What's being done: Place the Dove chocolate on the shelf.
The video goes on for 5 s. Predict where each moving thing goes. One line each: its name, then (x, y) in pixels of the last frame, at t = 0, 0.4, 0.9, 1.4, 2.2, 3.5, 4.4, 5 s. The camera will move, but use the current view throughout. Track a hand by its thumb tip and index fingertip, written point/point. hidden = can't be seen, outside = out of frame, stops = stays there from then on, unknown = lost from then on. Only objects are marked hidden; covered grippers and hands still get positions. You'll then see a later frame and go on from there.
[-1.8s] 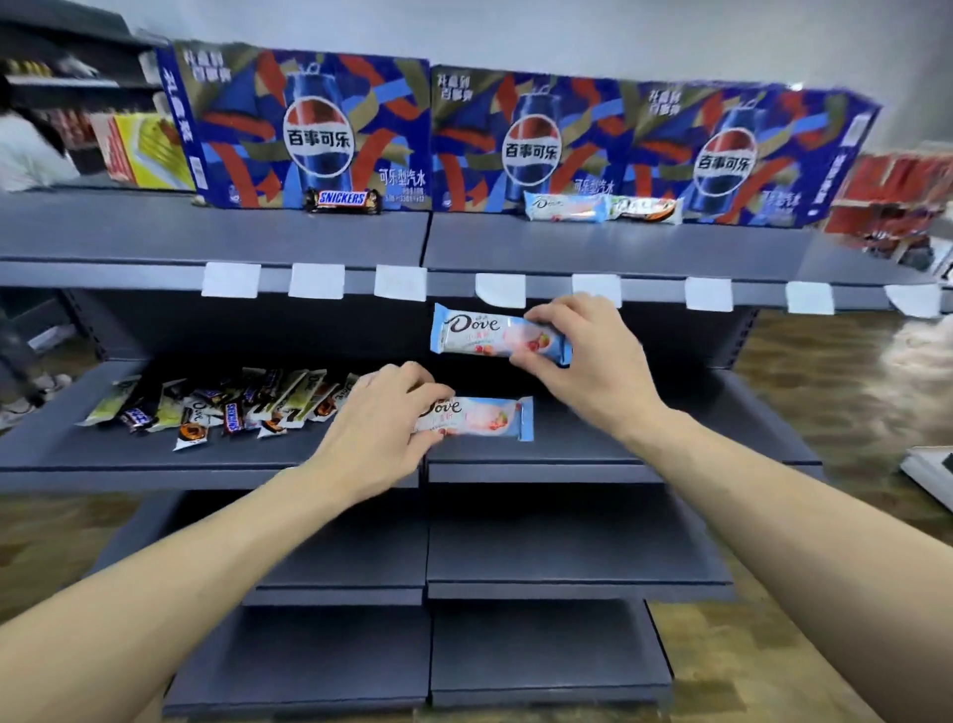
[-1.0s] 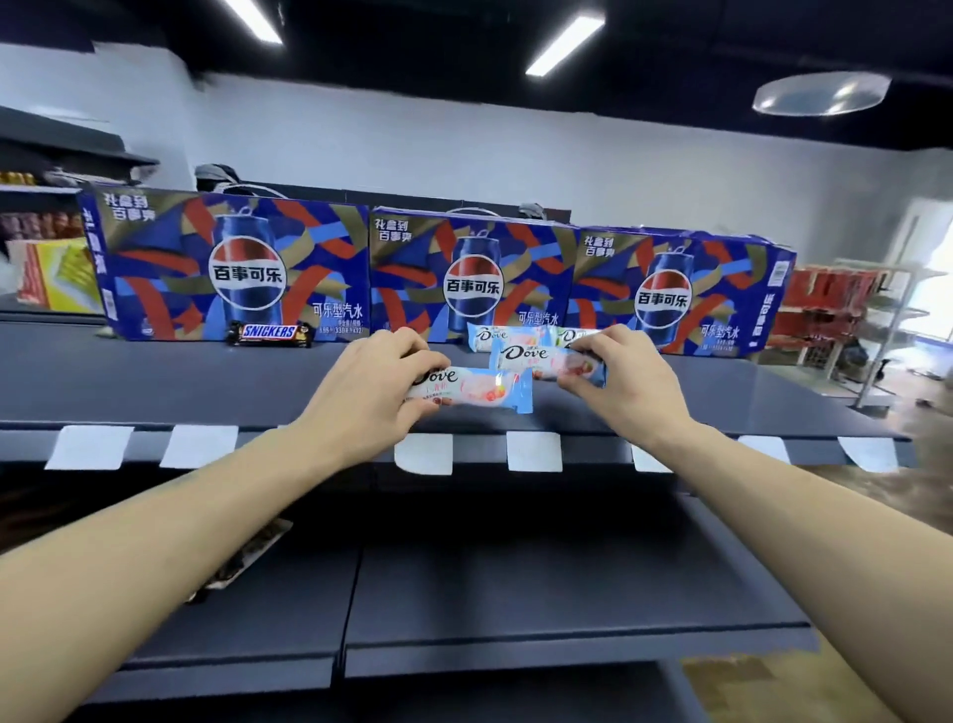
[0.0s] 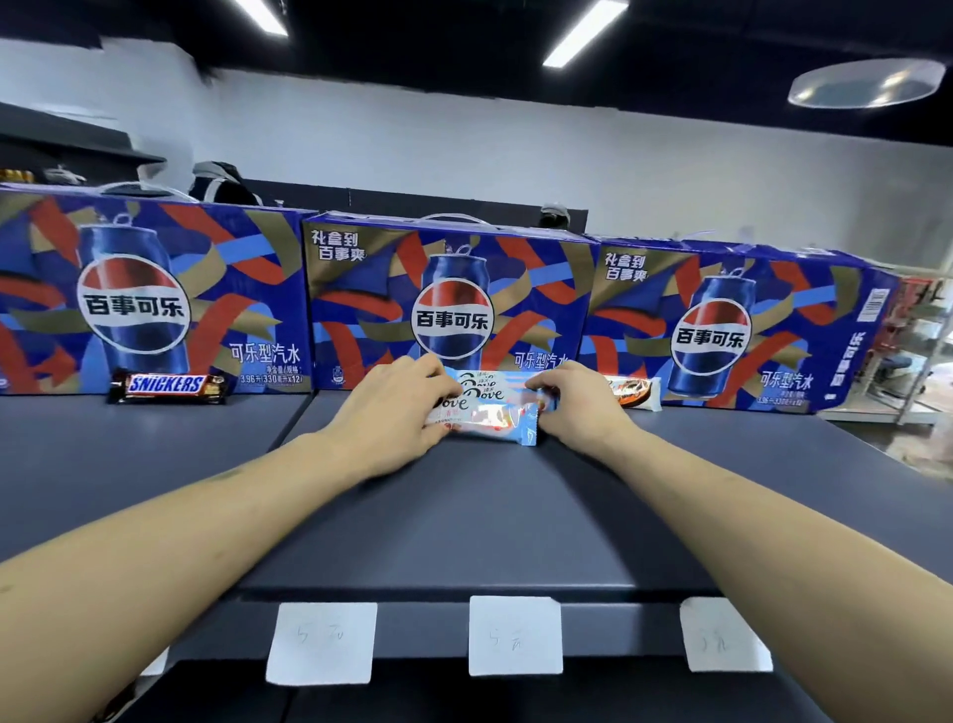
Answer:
light blue Dove chocolate bar: (484, 416) (501, 411) (511, 405) stops
light blue Dove chocolate bar: (502, 394) (510, 392) (520, 388) (491, 395) hidden hidden hidden hidden
white and brown Dove chocolate bar: hidden hidden hidden hidden hidden (87, 696) outside outside
white and brown Dove chocolate bar: hidden hidden hidden hidden hidden (135, 666) outside outside
left hand: (457, 420)/(467, 381) (477, 413)/(483, 377) (491, 421)/(492, 378) (439, 449)/(442, 423) outside outside/(74, 722) outside outside
right hand: (546, 407)/(529, 387) (555, 408)/(541, 377) (575, 406)/(558, 385) (516, 450)/(519, 427) outside outside/(108, 685) outside outside

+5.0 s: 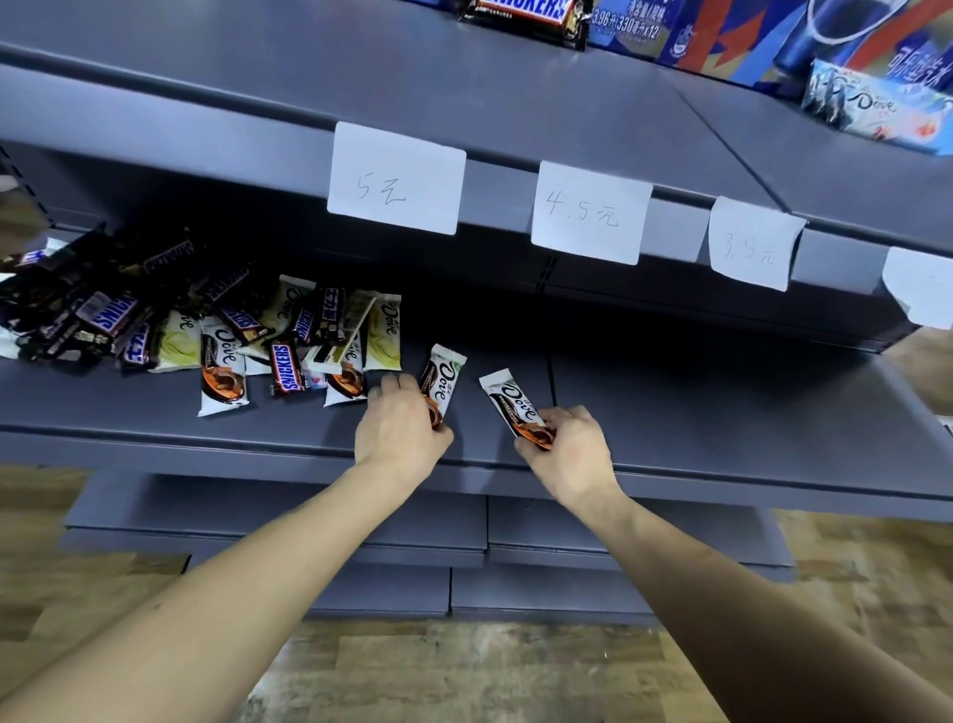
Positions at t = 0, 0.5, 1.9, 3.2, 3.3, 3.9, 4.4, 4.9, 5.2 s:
white and brown Dove chocolate bar: (438, 386) (447, 400) (773, 542) (951, 166) outside (948, 180) (920, 171) (909, 157) (909, 156)
white and brown Dove chocolate bar: (517, 410) (521, 409) (886, 449) outside outside (950, 150) (902, 135) (914, 133) (914, 133)
left hand: (440, 423)/(408, 384) (471, 408)/(463, 362) (885, 667)/(854, 570) outside outside outside outside outside outside
right hand: (523, 434)/(532, 412) (532, 432)/(538, 406) outside outside outside outside outside outside outside

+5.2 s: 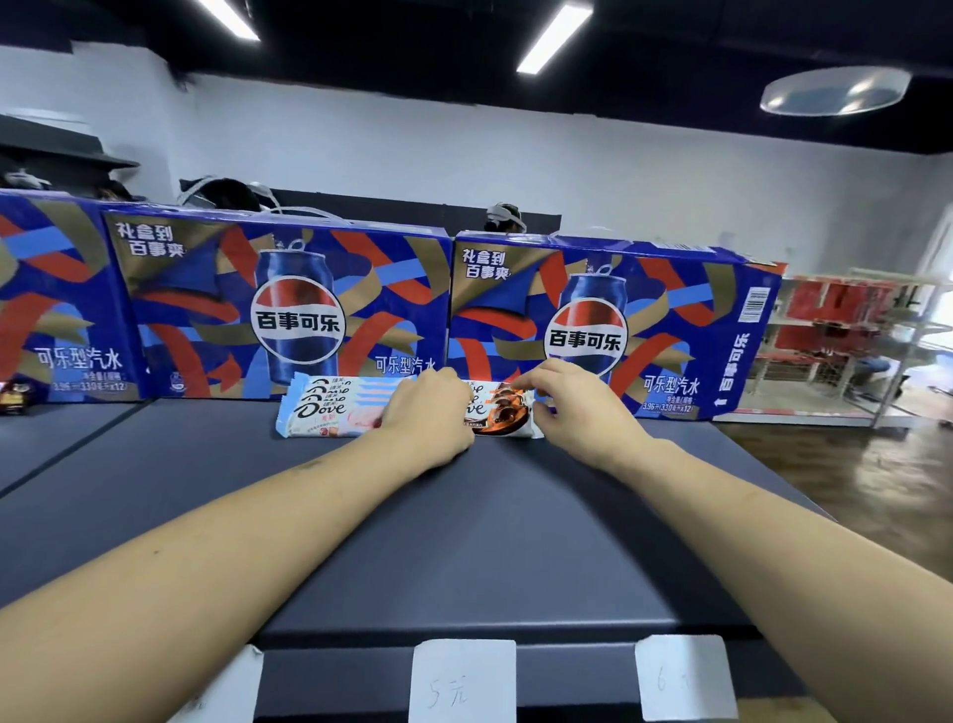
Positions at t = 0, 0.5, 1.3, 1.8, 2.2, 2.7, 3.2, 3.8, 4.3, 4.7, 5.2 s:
white and brown Dove chocolate bar: (490, 416) (470, 413) (489, 414) stops
left hand: (461, 420)/(460, 403) (426, 432)/(430, 413) outside outside outside outside outside outside outside outside outside
right hand: (541, 399)/(512, 384) (501, 432)/(497, 412) outside outside outside outside outside outside outside outside outside

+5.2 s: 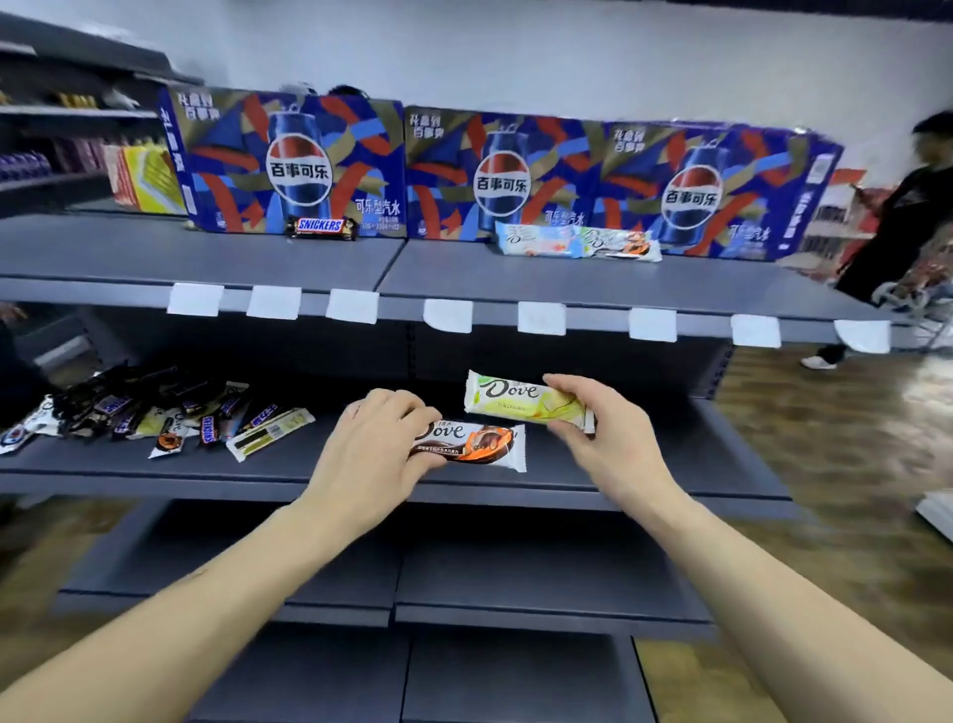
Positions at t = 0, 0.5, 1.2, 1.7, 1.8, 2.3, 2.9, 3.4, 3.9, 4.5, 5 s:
white and brown Dove chocolate bar: (469, 443) (500, 318) (472, 242) (430, 234) (421, 238) (419, 231) (438, 235) (547, 243) (631, 254) (617, 245) (617, 249)
yellow Dove chocolate bar: (529, 401) (589, 283) (549, 249) (477, 237) (464, 237) (455, 235) stops
left hand: (441, 456)/(435, 418) (476, 334)/(465, 297) (458, 252)/(449, 227) (416, 247)/(406, 223) (406, 251)/(396, 225) (407, 239)/(398, 216) (428, 238)/(420, 216) (539, 249)/(529, 226) (623, 261)/(612, 245) (620, 257)/(612, 228) (576, 266)/(570, 244)
right hand: (555, 426)/(547, 379) (610, 311)/(609, 263) (566, 268)/(559, 239) (491, 245)/(486, 221) (478, 245)/(472, 221) (477, 237)/(462, 221) (483, 230)/(474, 209) (577, 217)/(571, 211) (671, 230)/(661, 226) (643, 233)/(640, 232) (589, 256)/(601, 247)

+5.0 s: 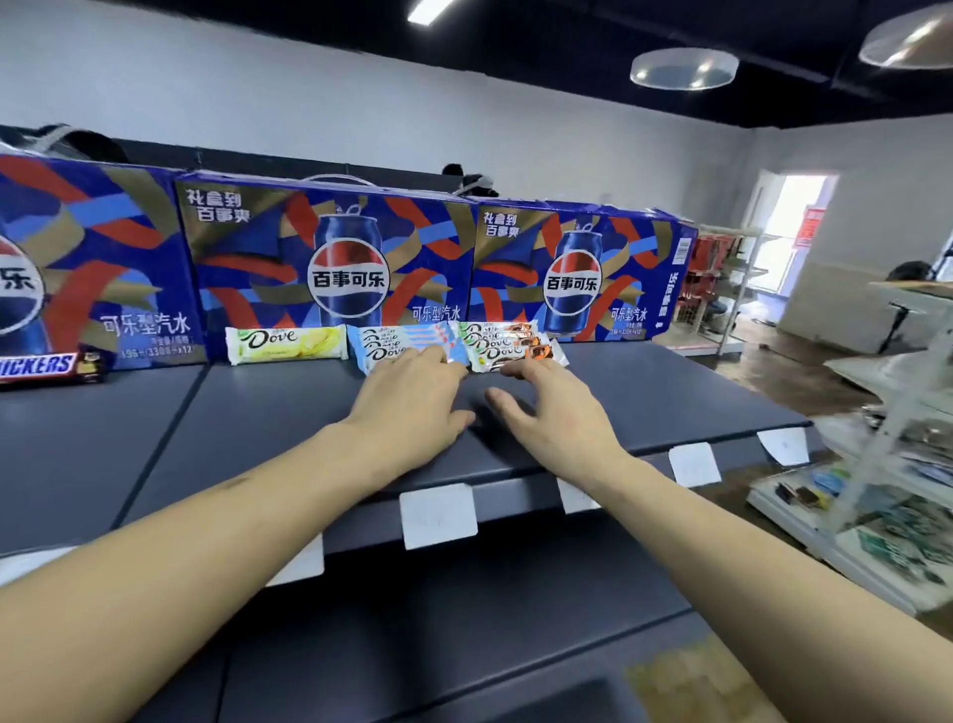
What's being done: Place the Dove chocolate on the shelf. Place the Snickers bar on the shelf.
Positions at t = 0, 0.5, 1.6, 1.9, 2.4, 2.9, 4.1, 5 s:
yellow Dove chocolate bar: outside outside outside outside (96, 681) (99, 691) (95, 703) (137, 700)
left hand: (478, 406)/(463, 368) (334, 607)/(311, 515) outside outside outside outside outside outside
right hand: (493, 387)/(503, 367) (377, 582)/(377, 529) outside outside (54, 705)/(100, 677) outside/(94, 689) outside/(97, 685) outside/(141, 681)

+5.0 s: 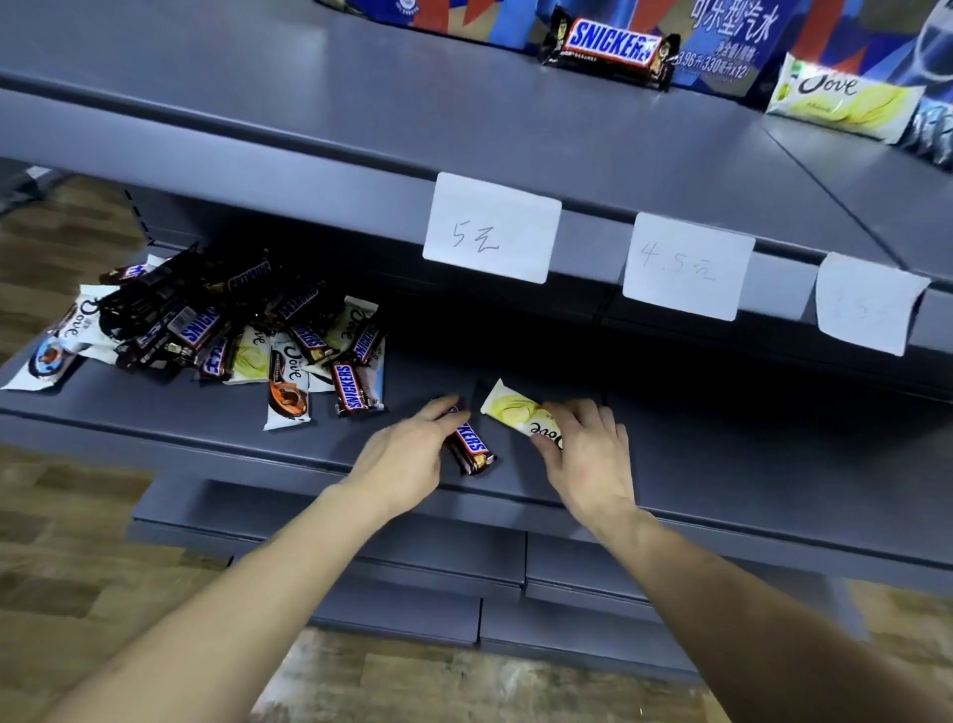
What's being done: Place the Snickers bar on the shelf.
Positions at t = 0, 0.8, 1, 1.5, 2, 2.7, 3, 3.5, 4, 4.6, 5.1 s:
yellow Dove chocolate bar: (527, 417) (691, 553) (794, 653) outside outside outside outside outside outside (878, 99) (850, 92)
Snickers bar: (466, 441) (566, 617) (622, 715) outside outside outside outside outside outside (826, 90) (765, 78)
left hand: (436, 441)/(469, 402) (545, 610)/(552, 561) (594, 706)/(597, 639) outside outside/(645, 706) outside outside outside (938, 143)/(952, 94) (793, 99)/(806, 63) (759, 87)/(763, 34)
right hand: (539, 435)/(550, 407) (675, 554)/(682, 507) (746, 641)/(761, 579) outside/(770, 701) outside/(797, 648) outside outside outside outside (873, 124)/(879, 83) (861, 116)/(871, 76)

